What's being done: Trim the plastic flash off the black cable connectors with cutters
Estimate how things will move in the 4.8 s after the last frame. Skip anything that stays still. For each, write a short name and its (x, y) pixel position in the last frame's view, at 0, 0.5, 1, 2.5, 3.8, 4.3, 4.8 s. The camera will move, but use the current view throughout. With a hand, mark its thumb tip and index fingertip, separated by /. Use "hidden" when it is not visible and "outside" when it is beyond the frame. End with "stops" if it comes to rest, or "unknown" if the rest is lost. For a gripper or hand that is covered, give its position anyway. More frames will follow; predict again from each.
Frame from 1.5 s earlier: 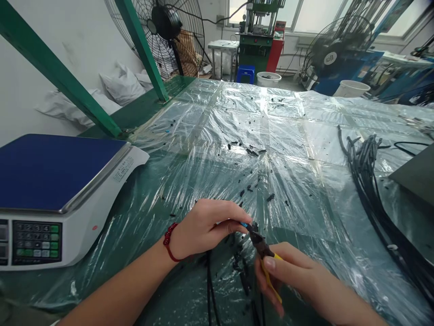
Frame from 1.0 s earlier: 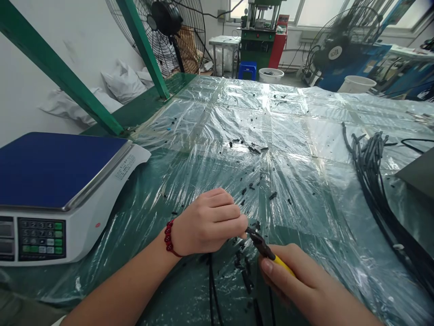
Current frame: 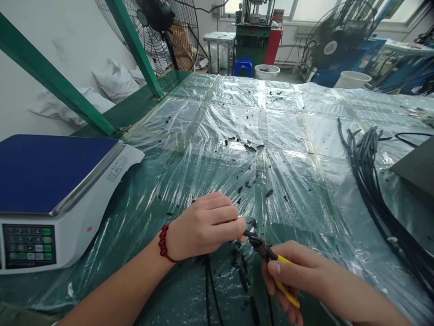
yellow-handled cutters: (266, 253) (262, 254) (262, 258) (255, 249) (257, 258) (256, 254) (260, 262)
black cable with blue-tipped connector: (247, 235) (246, 236) (245, 239) (243, 233) (242, 239) (242, 234) (245, 245)
left hand: (250, 237)/(241, 232) (249, 242)/(239, 235) (249, 244)/(240, 238) (230, 218)/(243, 229) (240, 231)/(231, 239) (237, 226)/(233, 232) (242, 237)/(237, 240)
right hand: (265, 264)/(272, 294) (262, 264)/(261, 289) (256, 269)/(276, 318) (253, 274)/(250, 288) (248, 282)/(270, 316) (249, 269)/(264, 311) (256, 272)/(271, 322)

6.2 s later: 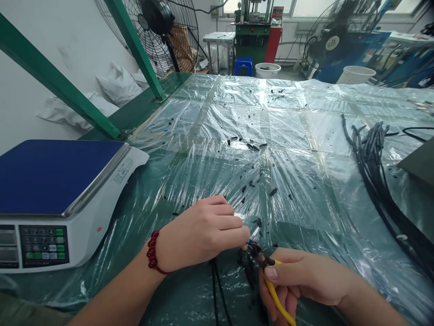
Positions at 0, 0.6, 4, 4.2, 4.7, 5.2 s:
yellow-handled cutters: (264, 261) (262, 258) (282, 207) (275, 219) (276, 219) (265, 220)
black cable with blue-tipped connector: (250, 244) (250, 238) hidden (247, 203) (254, 211) (236, 204)
right hand: (264, 268)/(274, 317) (267, 256)/(270, 310) (269, 210)/(264, 211) (268, 222)/(262, 222) (271, 225)/(263, 225) (269, 223)/(255, 238)

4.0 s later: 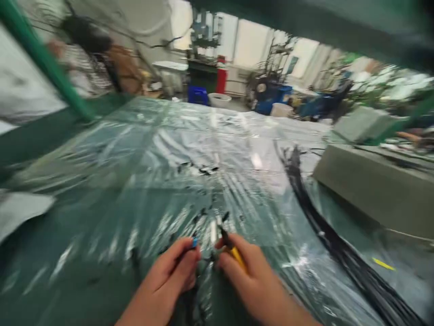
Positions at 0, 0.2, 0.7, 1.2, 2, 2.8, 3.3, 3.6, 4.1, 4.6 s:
yellow-handled cutters: (231, 245) (224, 262) (224, 263) (211, 270) (207, 315) outside outside outside outside (206, 317)
black cable with blue-tipped connector: hidden (191, 254) (198, 263) (178, 258) (188, 294) outside outside outside outside (193, 298)
right hand: (217, 255)/(213, 254) (216, 271)/(212, 270) (218, 275)/(213, 275) (212, 276)/(201, 300) (220, 303)/outside outside (216, 323)/outside outside outside (217, 296)/outside

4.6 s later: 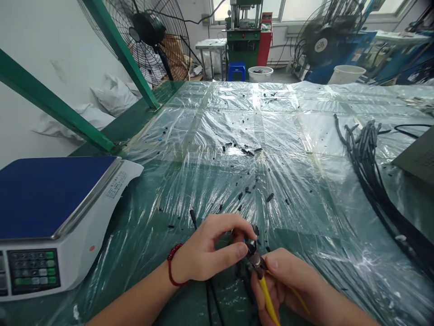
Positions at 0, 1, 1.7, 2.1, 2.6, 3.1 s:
yellow-handled cutters: (258, 264) (264, 259) (260, 248) (261, 243) (264, 248) (265, 251)
black cable with blue-tipped connector: (250, 246) (253, 244) (252, 233) (251, 228) (255, 230) (256, 229)
left hand: (248, 248)/(257, 239) (249, 244)/(259, 237) (253, 224)/(258, 226) (250, 224)/(256, 223) (250, 231)/(259, 223) (247, 236)/(259, 226)
right hand: (268, 252)/(260, 312) (272, 252)/(255, 306) (269, 244)/(253, 281) (269, 240)/(253, 274) (272, 239)/(259, 287) (273, 241)/(265, 290)

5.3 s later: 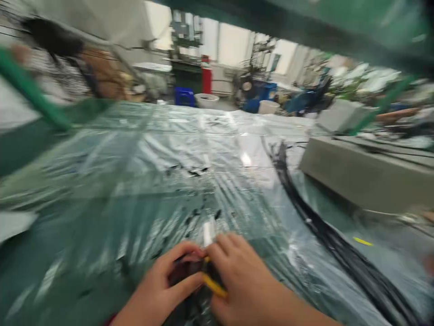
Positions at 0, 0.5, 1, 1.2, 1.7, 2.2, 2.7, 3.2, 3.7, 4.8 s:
yellow-handled cutters: (210, 276) (217, 263) (215, 258) (212, 265) (210, 281) (213, 287) (207, 290) (200, 304) (195, 316) outside
black cable with blue-tipped connector: hidden (180, 258) (180, 254) (186, 265) (187, 281) (185, 285) (176, 295) (177, 298) (179, 299) (175, 312)
right hand: (213, 293)/(205, 269) (214, 272)/(207, 257) (214, 269)/(209, 247) (213, 276)/(206, 252) (212, 294)/(200, 272) (211, 301)/(210, 303) (208, 305)/(200, 294) (203, 314)/(195, 300) outside/(188, 323) outside

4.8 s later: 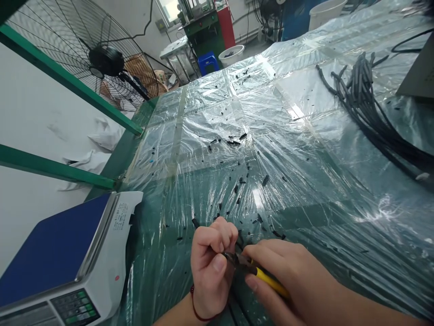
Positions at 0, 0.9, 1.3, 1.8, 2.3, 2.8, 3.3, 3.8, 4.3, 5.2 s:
yellow-handled cutters: (249, 266) (251, 262) (250, 270) (250, 273) (254, 290) (255, 292) (257, 282) (258, 269) (261, 268) (263, 239)
black cable with blue-tipped connector: (229, 257) (231, 256) (228, 259) (223, 256) (226, 286) (222, 285) (223, 284) (234, 275) (235, 280) (244, 237)
left hand: (222, 256)/(222, 258) (221, 252)/(225, 259) (219, 257)/(222, 259) (220, 264)/(219, 256) (219, 296)/(223, 285) (224, 302)/(229, 281) (230, 307)/(229, 281) (242, 302)/(239, 275) (243, 306)/(238, 276) (251, 249)/(234, 258)
right hand: (254, 280)/(251, 282) (256, 272)/(252, 270) (254, 285)/(272, 311) (244, 293)/(268, 316) (263, 286)/outside (260, 293)/outside (260, 302)/(262, 307) (268, 275)/(263, 279) (269, 273)/(264, 278) (260, 244)/(269, 243)

